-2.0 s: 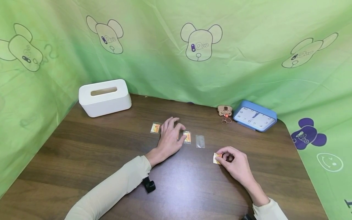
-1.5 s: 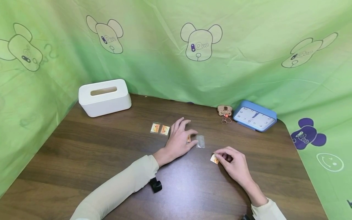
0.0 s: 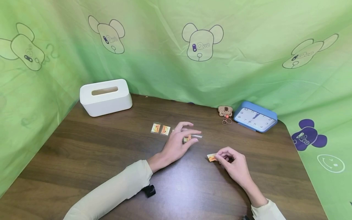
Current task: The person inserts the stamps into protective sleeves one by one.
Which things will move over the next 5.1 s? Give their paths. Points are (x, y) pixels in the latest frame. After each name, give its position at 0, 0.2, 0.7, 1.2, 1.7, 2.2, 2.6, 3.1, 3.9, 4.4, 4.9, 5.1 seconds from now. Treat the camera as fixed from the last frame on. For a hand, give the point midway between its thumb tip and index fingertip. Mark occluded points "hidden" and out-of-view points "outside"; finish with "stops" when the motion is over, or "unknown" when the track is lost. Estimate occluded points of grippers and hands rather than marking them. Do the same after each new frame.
orange and yellow stamp: (212, 158) (211, 158) (208, 159) (204, 159) (201, 154) (197, 152) (195, 152) (194, 152) (193, 152) (191, 152) stops
clear plastic sleeve: (196, 136) (193, 136) (187, 143) (184, 149) stops
left hand: (202, 137) (198, 138) (190, 142) (185, 152) (184, 152) (184, 154) (184, 154) (185, 154) (188, 152) stops
right hand: (219, 157) (218, 158) (215, 160) (211, 160) (208, 158) (203, 155) (202, 156) (200, 155) stops

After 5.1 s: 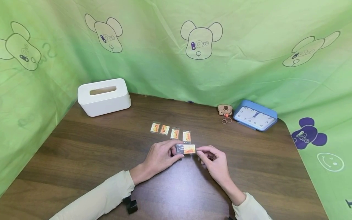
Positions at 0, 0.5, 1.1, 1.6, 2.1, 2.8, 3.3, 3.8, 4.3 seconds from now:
orange and yellow stamp: (189, 149) (188, 150) (186, 150) (186, 149) (190, 155) (192, 157) (193, 152) (198, 144) (199, 139)
clear plastic sleeve: (184, 149) (184, 150) (185, 150) (185, 149) (189, 155) (192, 157) (193, 152) (198, 144) (198, 140)
left hand: (186, 151) (186, 152) (186, 153) (187, 152) (193, 158) (194, 153) (194, 150) (198, 142) (200, 137)
right hand: (200, 152) (198, 154) (197, 155) (197, 154) (197, 155) (196, 153) (203, 151) (211, 151) (213, 151)

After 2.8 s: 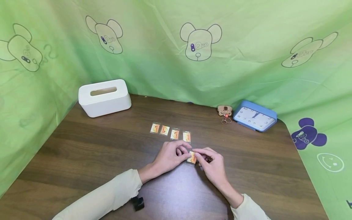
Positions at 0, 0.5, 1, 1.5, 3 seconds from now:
orange and yellow stamp: (192, 158) (193, 152) (198, 145) (199, 140) (197, 140)
clear plastic sleeve: (192, 157) (193, 152) (198, 145) (198, 140) (197, 140)
left hand: (193, 153) (193, 150) (198, 142) (200, 137) (199, 136)
right hand: (196, 153) (203, 151) (211, 151) stops

